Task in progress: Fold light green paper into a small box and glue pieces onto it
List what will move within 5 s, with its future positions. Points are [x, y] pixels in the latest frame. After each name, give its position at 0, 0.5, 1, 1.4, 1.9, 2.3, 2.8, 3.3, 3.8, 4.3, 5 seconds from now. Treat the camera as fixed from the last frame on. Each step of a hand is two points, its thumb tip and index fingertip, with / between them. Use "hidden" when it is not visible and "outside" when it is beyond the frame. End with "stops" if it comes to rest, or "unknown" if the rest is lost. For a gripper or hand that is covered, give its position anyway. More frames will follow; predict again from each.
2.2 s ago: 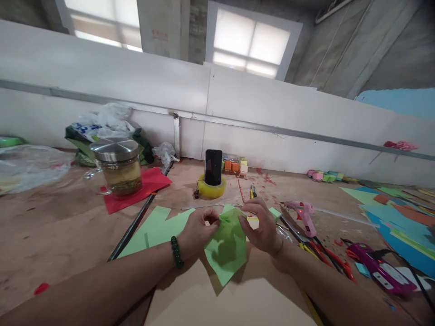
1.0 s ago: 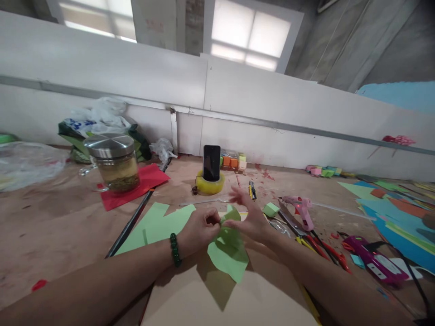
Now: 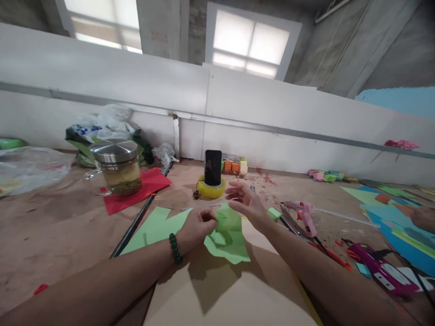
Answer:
light green folded paper: [228, 235] [223, 236] [223, 241] [223, 249] [225, 242] [229, 240] [225, 229] [223, 225] [222, 234] [222, 238] [218, 238]
left hand: [215, 226]/[214, 226] [207, 199]/[216, 205] [222, 218]/[227, 214] [225, 225]/[222, 231] [223, 224]/[222, 229] [224, 224]/[224, 224] [220, 213]/[219, 215] [217, 209]/[215, 212] [218, 212]/[214, 218] [218, 218]/[215, 224] [221, 215]/[218, 220]
right hand: [226, 206]/[227, 189] [228, 209]/[227, 201] [227, 212]/[221, 206] [223, 218]/[214, 205] [222, 216]/[219, 201] [220, 219]/[217, 204] [221, 220]/[220, 216] [226, 211]/[225, 206] [223, 216]/[222, 210] [220, 214]/[223, 213] [221, 208]/[221, 210]

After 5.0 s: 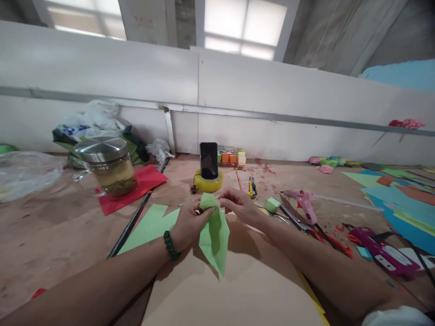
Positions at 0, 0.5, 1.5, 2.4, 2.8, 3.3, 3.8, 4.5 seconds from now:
light green folded paper: [215, 232] [212, 229] [219, 234] [224, 240] [228, 243] [230, 251] stops
left hand: [217, 209]/[215, 214] [217, 209]/[214, 208] [218, 211]/[217, 212] [216, 223]/[219, 228] [215, 225]/[217, 232] [213, 230]/[221, 219] [216, 225]/[210, 238] [213, 224]/[218, 237]
right hand: [217, 202]/[218, 204] [224, 208]/[219, 206] [222, 204]/[220, 209] [220, 210]/[221, 208] [217, 216]/[224, 217] [223, 223]/[223, 225] [226, 223]/[224, 225] [228, 222]/[225, 223]

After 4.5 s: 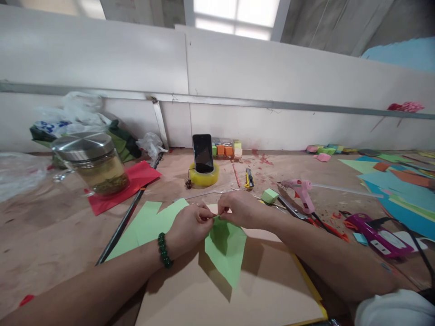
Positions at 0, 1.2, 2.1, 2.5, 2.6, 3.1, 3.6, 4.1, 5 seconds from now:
light green folded paper: [226, 248] [224, 247] [224, 249] [213, 211] [212, 205] [205, 190] [218, 210] [221, 222] [218, 215]
left hand: [209, 220]/[214, 232] [207, 198]/[227, 201] [203, 197]/[225, 195] [196, 192]/[222, 192] [192, 192]/[221, 194] [212, 204]/[209, 212] [205, 220]/[207, 223] [210, 217]/[207, 228] [202, 209]/[204, 209]
right hand: [224, 216]/[221, 218] [218, 212]/[208, 219] [225, 216]/[212, 216] [224, 200]/[219, 192] [224, 196]/[222, 190] [205, 211]/[208, 208] [221, 207]/[216, 196] [222, 210]/[221, 212] [228, 208]/[223, 207]

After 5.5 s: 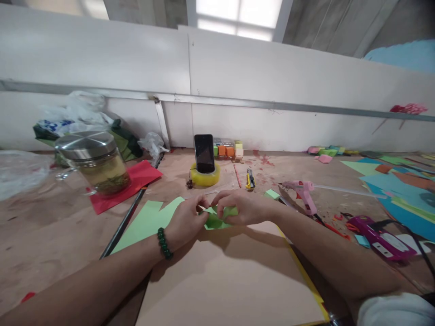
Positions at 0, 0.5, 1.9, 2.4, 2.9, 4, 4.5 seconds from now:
light green folded paper: [217, 218] [217, 217] [213, 224] [212, 225] [209, 202] [216, 208] [216, 206]
left hand: [202, 214]/[208, 211] [202, 219]/[207, 217] [204, 219]/[207, 219] [203, 219]/[208, 218] [200, 205]/[207, 189] [222, 220]/[224, 199] [224, 216]/[225, 199]
right hand: [230, 219]/[221, 221] [223, 209]/[224, 210] [220, 222]/[216, 224] [217, 220]/[211, 218] [217, 203]/[219, 200] [219, 200]/[211, 194] [222, 200]/[207, 193]

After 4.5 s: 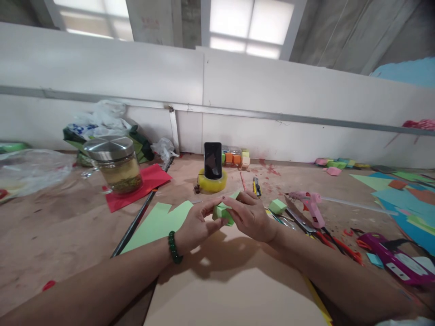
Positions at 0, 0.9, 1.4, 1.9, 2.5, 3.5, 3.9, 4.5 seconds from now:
light green folded paper: [225, 211] [224, 221] [228, 205] [227, 210] [225, 216] [227, 217] [227, 217] [227, 211]
left hand: [232, 221]/[233, 205] [222, 208]/[229, 211] [232, 220]/[231, 200] [226, 207]/[226, 209] [229, 215]/[226, 207] [225, 217]/[225, 195] [223, 221]/[226, 203] [231, 225]/[229, 195]
right hand: [230, 205]/[218, 197] [226, 212]/[220, 206] [225, 205]/[226, 207] [226, 205]/[227, 212] [227, 205]/[218, 196] [229, 210]/[217, 198] [226, 214]/[214, 199] [228, 208]/[216, 200]

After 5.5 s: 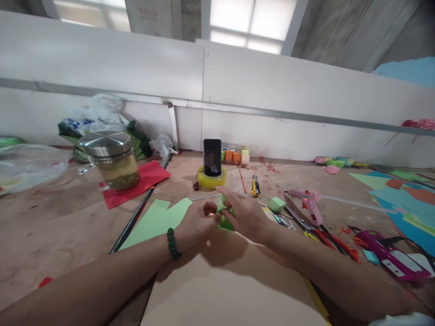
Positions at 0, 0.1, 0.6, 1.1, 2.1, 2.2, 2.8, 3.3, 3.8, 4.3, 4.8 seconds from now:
light green folded paper: [225, 214] [226, 214] [224, 218] [222, 218] [222, 212] [221, 213] [220, 207] [222, 212] [212, 200] [214, 206] [215, 208]
left hand: [218, 219]/[221, 217] [221, 218]/[220, 216] [220, 218]/[218, 214] [217, 218]/[215, 217] [217, 209]/[215, 212] [215, 210]/[215, 210] [215, 207]/[213, 204] [216, 211]/[219, 208] [209, 199]/[210, 195] [212, 206]/[215, 204] [217, 212]/[219, 209]
right hand: [226, 207]/[215, 190] [226, 207]/[215, 189] [225, 210]/[212, 189] [226, 214]/[211, 189] [223, 205]/[214, 184] [222, 206]/[214, 185] [221, 207]/[218, 197] [222, 207]/[219, 205] [225, 204]/[218, 203] [220, 210]/[217, 212] [219, 207]/[220, 210]

